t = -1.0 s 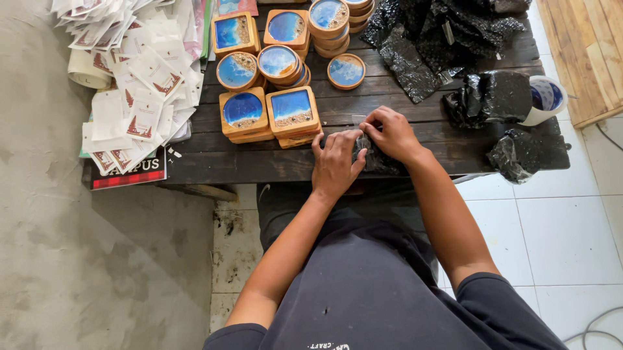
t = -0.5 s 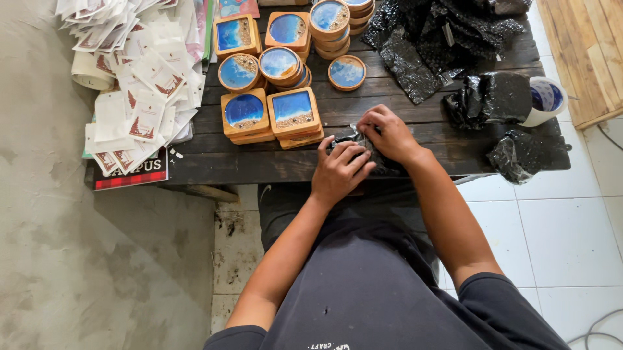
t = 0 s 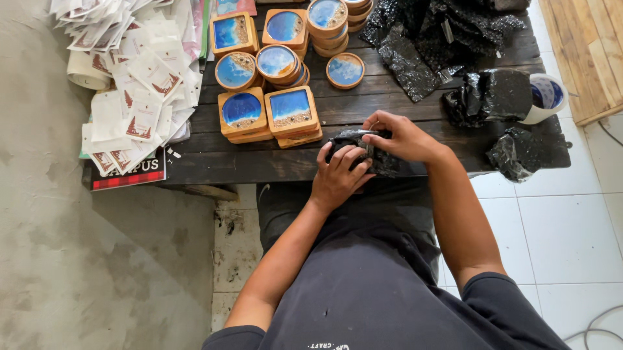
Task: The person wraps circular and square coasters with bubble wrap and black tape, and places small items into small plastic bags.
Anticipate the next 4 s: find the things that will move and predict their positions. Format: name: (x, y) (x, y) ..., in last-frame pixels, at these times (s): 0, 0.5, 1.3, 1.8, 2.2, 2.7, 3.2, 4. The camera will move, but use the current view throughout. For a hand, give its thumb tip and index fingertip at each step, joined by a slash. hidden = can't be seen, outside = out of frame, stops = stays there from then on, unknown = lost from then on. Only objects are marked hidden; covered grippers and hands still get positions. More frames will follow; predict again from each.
black bubble-wrapped package: (366, 153) (366, 144) (362, 197) (365, 191) (367, 193) (365, 196) (348, 182) (348, 184)
left hand: (374, 174)/(369, 160) (357, 151)/(346, 135) (356, 174)/(354, 164) (359, 176)/(356, 163) (359, 178)/(360, 170) (357, 181)/(357, 170) (334, 173)/(338, 172) (332, 171)/(338, 177)
right hand: (368, 140)/(363, 130) (383, 146)/(386, 134) (369, 172)/(371, 166) (379, 167)/(394, 150) (396, 157)/(407, 138) (395, 157)/(409, 141) (360, 201)/(361, 198) (355, 191)/(352, 191)

